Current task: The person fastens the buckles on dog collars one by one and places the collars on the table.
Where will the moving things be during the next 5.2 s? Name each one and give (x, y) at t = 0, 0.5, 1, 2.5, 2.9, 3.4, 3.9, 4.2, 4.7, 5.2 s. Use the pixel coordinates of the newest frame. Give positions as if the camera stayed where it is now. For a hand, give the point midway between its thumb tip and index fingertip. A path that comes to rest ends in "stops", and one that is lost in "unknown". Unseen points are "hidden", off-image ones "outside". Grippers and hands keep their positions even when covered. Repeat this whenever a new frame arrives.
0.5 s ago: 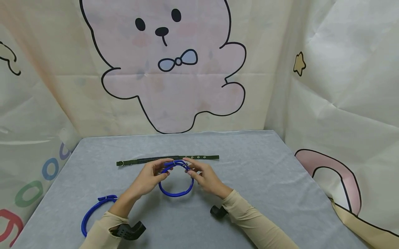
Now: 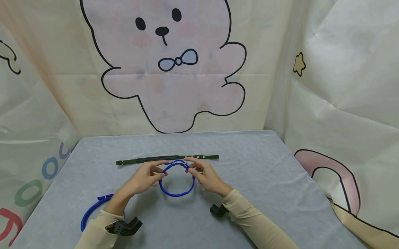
blue dog collar: (176, 194) (176, 195) (170, 201) (147, 221) (142, 227) stops
left hand: (169, 169) (168, 168) (163, 173) (142, 191) (136, 198) (135, 199) (136, 201) (138, 195) (148, 181) (157, 169)
right hand: (188, 165) (187, 165) (182, 172) (161, 195) (156, 199) (156, 201) (155, 200) (157, 200) (169, 188) (179, 170)

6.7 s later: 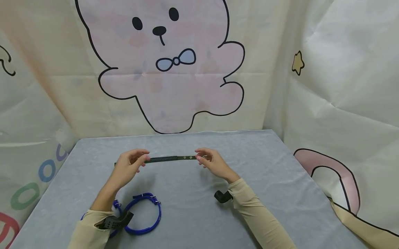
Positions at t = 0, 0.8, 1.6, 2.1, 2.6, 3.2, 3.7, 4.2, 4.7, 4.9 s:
dark green dog collar: (166, 158) (166, 158) (166, 158) (167, 158) (167, 158) (169, 158) (169, 158) (170, 160) (171, 170) (172, 175)
left hand: (149, 154) (133, 150) (122, 157) (123, 162) (124, 162) (126, 161) (126, 163) (130, 161) (134, 153) (137, 153)
right hand: (198, 155) (211, 149) (215, 153) (215, 154) (215, 152) (216, 150) (215, 150) (214, 149) (216, 151) (214, 154)

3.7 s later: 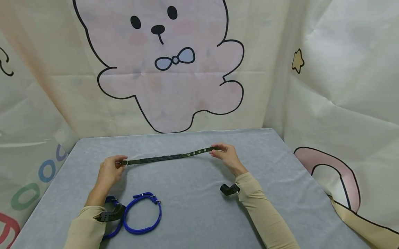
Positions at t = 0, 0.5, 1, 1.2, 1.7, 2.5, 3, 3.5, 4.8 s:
dark green dog collar: (168, 158) (169, 159) (171, 169) (172, 175) (177, 186) (182, 199) stops
left hand: (126, 163) (130, 161) (133, 153) (136, 153) (147, 158) (165, 163) (169, 166) (173, 166) (182, 172)
right hand: (215, 150) (214, 149) (215, 150) (213, 153) (211, 158) (202, 169) (197, 175) (194, 175) (183, 178)

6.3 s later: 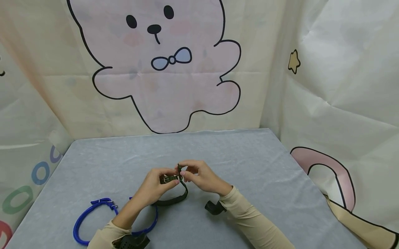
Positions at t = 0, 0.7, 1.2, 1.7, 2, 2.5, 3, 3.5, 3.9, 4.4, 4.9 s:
right hand: (180, 171) (182, 168) (184, 164) (184, 161) (184, 159) (186, 163) (183, 171) (182, 175) (181, 173) stops

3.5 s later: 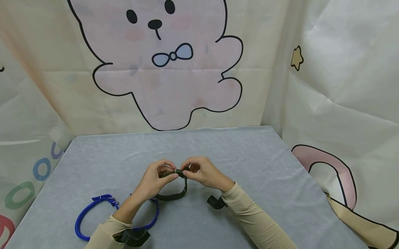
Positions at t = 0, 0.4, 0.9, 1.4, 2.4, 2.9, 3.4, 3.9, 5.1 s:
left hand: (180, 173) (180, 171) (180, 171) (181, 173) (186, 180) (182, 176) (184, 175) (184, 175) (185, 178)
right hand: (183, 173) (182, 171) (178, 172) (180, 171) (186, 163) (188, 160) (188, 160) (188, 160) (183, 169)

